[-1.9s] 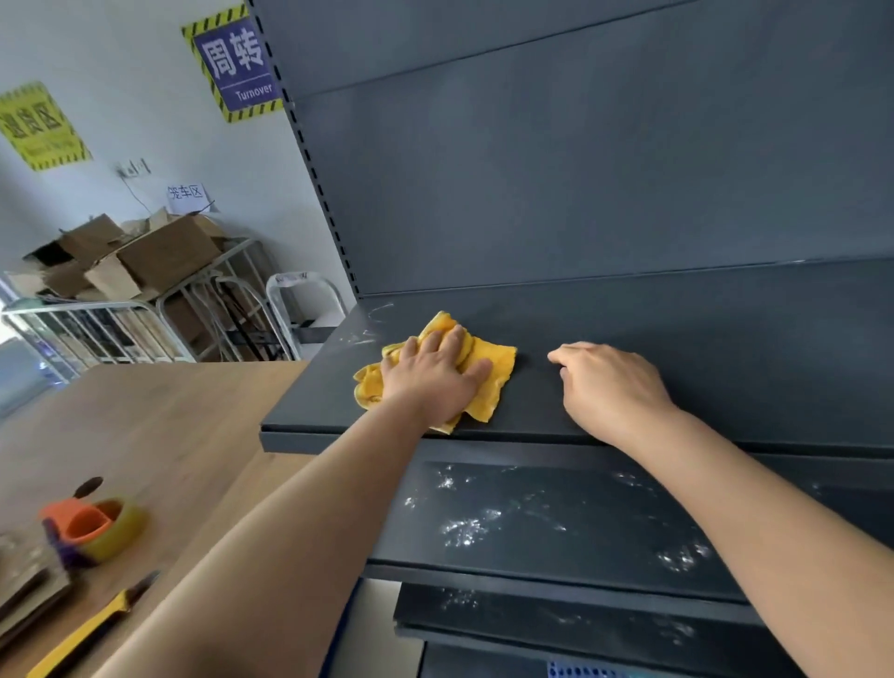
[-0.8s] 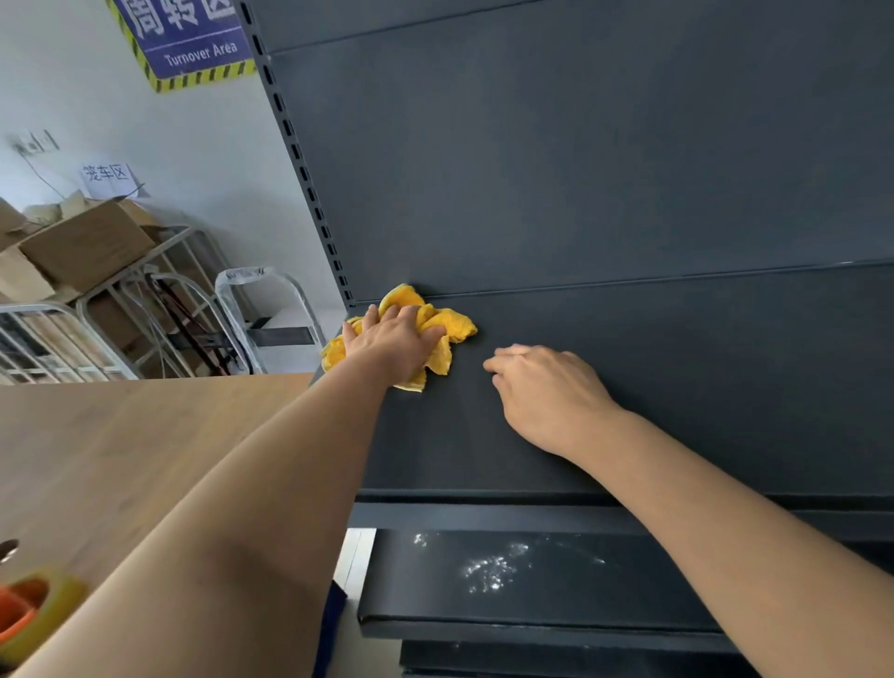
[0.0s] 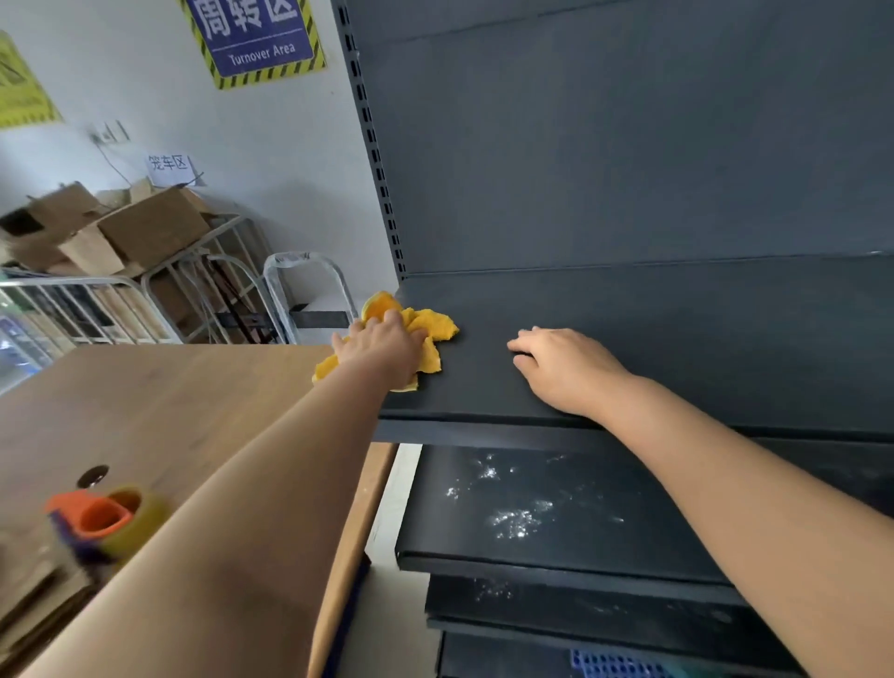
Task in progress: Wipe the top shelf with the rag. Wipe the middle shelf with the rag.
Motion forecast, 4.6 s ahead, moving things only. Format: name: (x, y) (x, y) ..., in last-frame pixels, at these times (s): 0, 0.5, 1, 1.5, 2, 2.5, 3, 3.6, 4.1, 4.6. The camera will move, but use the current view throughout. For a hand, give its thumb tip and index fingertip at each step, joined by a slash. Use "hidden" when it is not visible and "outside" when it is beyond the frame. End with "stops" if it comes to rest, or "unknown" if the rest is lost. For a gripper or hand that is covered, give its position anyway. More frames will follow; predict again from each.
yellow rag: (390, 343) (428, 417) (547, 604) (483, 551) (456, 524) (463, 462) (548, 446) (545, 491) (484, 487) (540, 445)
left hand: (420, 324)/(393, 330) (478, 393)/(449, 399) (556, 587)/(533, 563) (488, 532)/(472, 514) (486, 518)/(470, 488) (490, 454)/(469, 434) (581, 445)/(558, 422) (576, 498)/(562, 472) (519, 493)/(490, 461) (584, 447)/(542, 415)
right hand: (526, 352)/(521, 364) (658, 459)/(615, 436) (700, 590)/(652, 566) (605, 595)/(592, 589) (568, 545)/(563, 524) (580, 512)/(573, 499) (594, 515)/(575, 494) (600, 530)/(592, 515) (607, 528)/(597, 511) (681, 517)/(669, 496)

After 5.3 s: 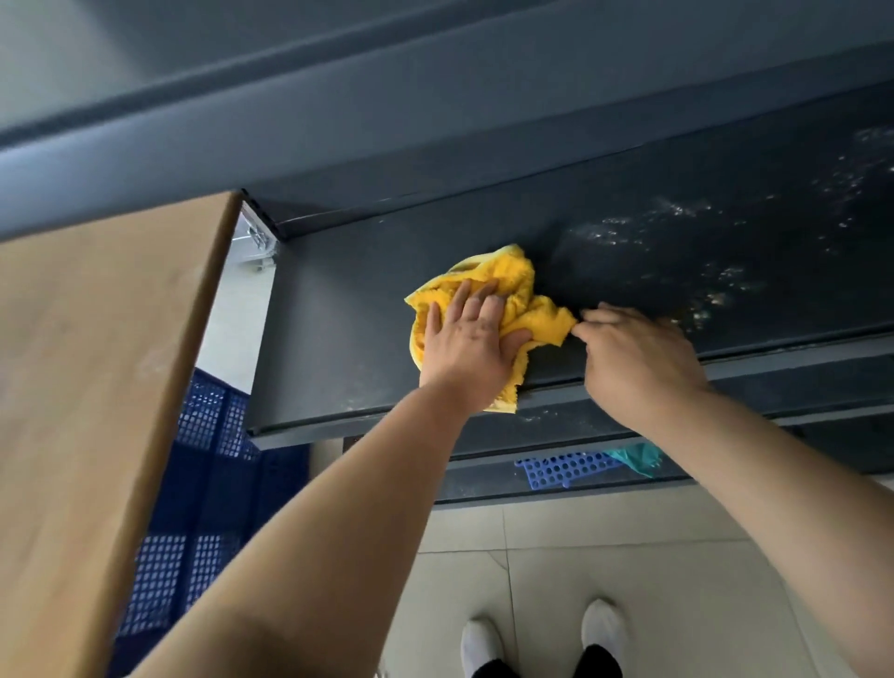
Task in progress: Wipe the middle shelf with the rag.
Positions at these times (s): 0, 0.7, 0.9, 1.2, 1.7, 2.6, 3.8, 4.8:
yellow rag: (483, 322) (306, 393) (336, 372) (396, 354) (383, 330) (549, 212) (561, 291) (814, 268)
left hand: (527, 324)/(502, 294) (334, 382)/(315, 369) (320, 332)/(328, 344) (317, 326)/(303, 317) (279, 349)/(271, 316) (442, 273)/(451, 247) (438, 286)/(433, 248) (516, 326)/(492, 298)
right hand: (594, 346)/(569, 328) (458, 386)/(441, 376) (465, 378)/(449, 365) (486, 355)/(473, 319) (333, 358)/(328, 316) (508, 222)/(510, 189) (498, 313)/(504, 286) (763, 283)/(754, 229)

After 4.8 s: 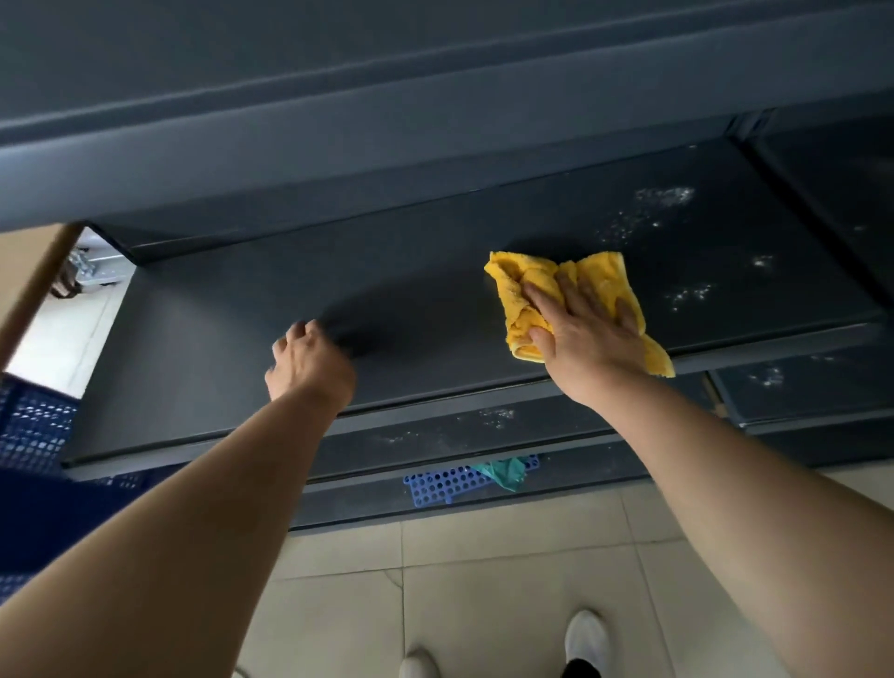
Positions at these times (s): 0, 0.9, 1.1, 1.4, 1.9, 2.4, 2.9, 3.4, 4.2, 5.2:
yellow rag: (573, 309) (822, 277) (799, 277) (656, 286) (591, 286) (528, 246) (660, 189) (752, 234) (526, 316) (578, 294)
left hand: (329, 356)/(316, 328) (599, 289)/(583, 254) (585, 287)/(578, 256) (521, 281)/(519, 243) (630, 258)/(569, 238) (553, 221)/(529, 213) (724, 162)/(657, 153) (807, 218)/(795, 189) (549, 296)/(537, 274) (617, 295)/(595, 250)
right hand: (534, 320)/(532, 273) (773, 281)/(772, 238) (746, 285)/(742, 246) (613, 303)/(600, 264) (685, 263)/(657, 236) (705, 251)/(675, 232) outside/(866, 219) outside/(882, 235) (768, 320)/(722, 287) (846, 312)/(799, 276)

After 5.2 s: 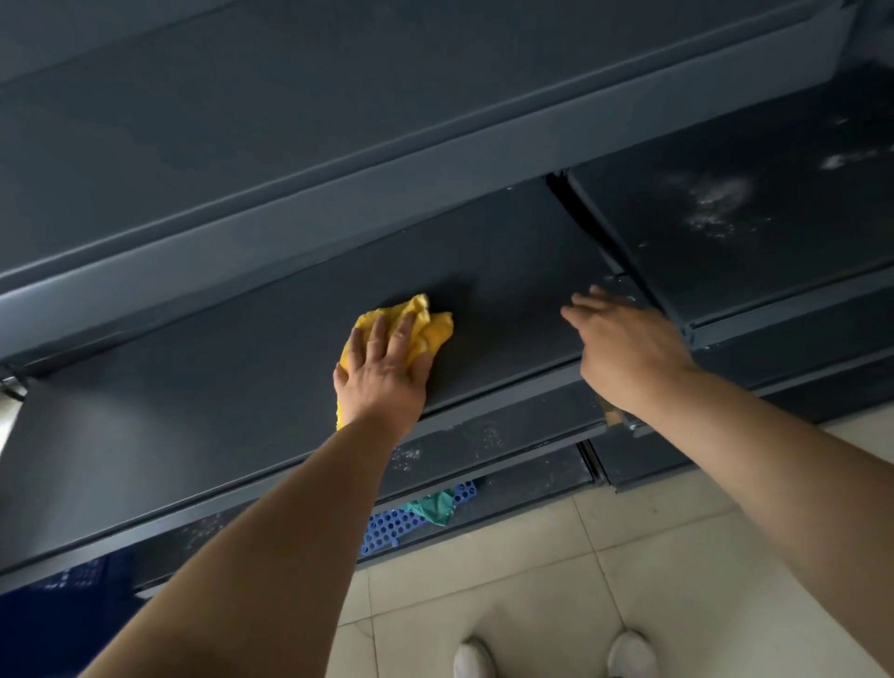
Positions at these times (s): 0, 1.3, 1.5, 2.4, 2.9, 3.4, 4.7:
yellow rag: (391, 352) (468, 363) (415, 362) (650, 261) (606, 207) (670, 159) (680, 217)
left hand: (423, 349)/(404, 309) (477, 368)/(500, 344) (430, 368)/(427, 333) (692, 250)/(671, 222) (643, 195)/(617, 175) (708, 147)/(687, 122) (720, 217)/(691, 174)
right hand: (599, 337)/(568, 307) (649, 369)/(626, 351) (640, 375)/(611, 346) (865, 265)/(823, 238) (802, 220)/(774, 215) (886, 180)/(837, 165) outside/(888, 206)

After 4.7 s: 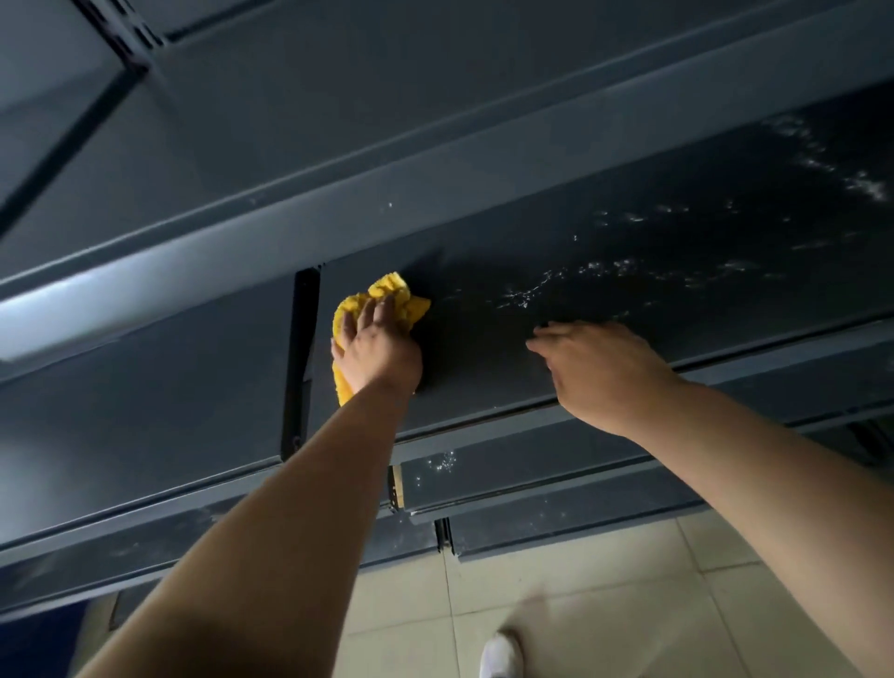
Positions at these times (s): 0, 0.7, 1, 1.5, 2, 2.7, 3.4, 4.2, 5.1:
yellow rag: (376, 328) (603, 336) (526, 359) (416, 366) (419, 363) (668, 298) (556, 236) (695, 263) (826, 232)
left hand: (392, 337)/(377, 289) (608, 312)/(613, 295) (458, 308)/(448, 280) (448, 356)/(433, 317) (455, 349)/(439, 314) (624, 266)/(604, 214) (516, 296)/(512, 264) (507, 303)/(504, 259) (584, 288)/(576, 269)
right hand: (560, 357)/(528, 343) (742, 351)/(681, 308) (710, 347)/(659, 320) (620, 378)/(574, 358) (581, 371)/(547, 348) (706, 287)/(697, 240) (542, 257)/(538, 212) (663, 287)/(675, 246) (815, 254)/(809, 212)

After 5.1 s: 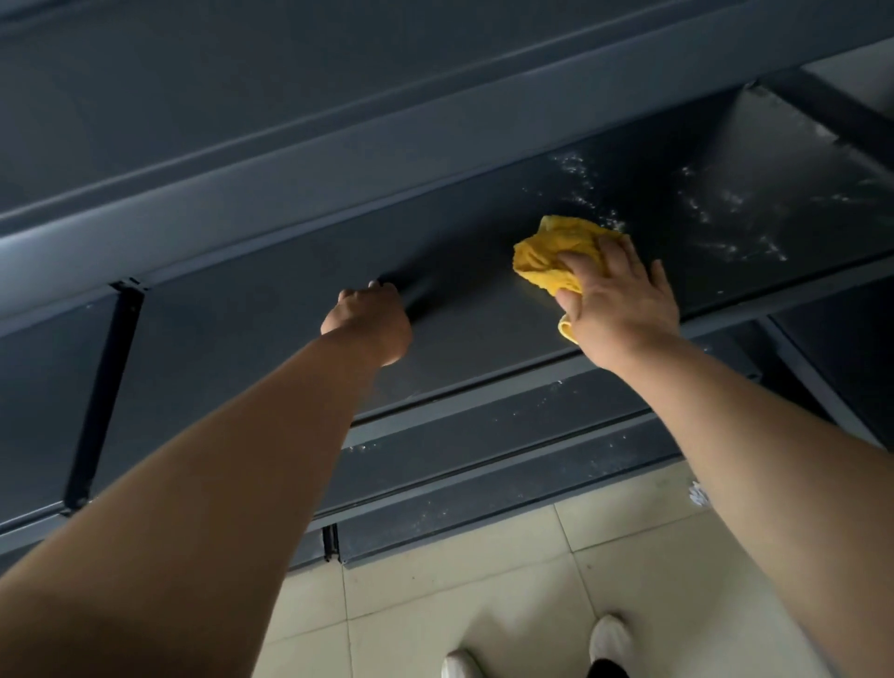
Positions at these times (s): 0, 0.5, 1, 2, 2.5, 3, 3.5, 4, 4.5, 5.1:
yellow rag: (570, 268) (541, 310) (509, 252) (668, 186) (568, 271) (431, 377) (426, 382) (422, 345) (450, 319) (732, 244)
left hand: (378, 318)/(382, 297) (384, 328)/(391, 297) (446, 298)/(440, 277) (523, 247)/(509, 213) (467, 278)/(465, 240) (377, 269)/(387, 244) (464, 365)/(395, 315) (345, 319)/(343, 307) (489, 335)/(492, 287) (775, 266)/(786, 222)
right hand: (562, 288)/(564, 249) (527, 331)/(526, 293) (499, 266)/(496, 229) (655, 200)/(655, 170) (561, 307)/(554, 260) (502, 272)/(481, 265) (518, 327)/(488, 310) (546, 320)/(515, 297) (589, 321)/(553, 296) (893, 276)/(887, 221)

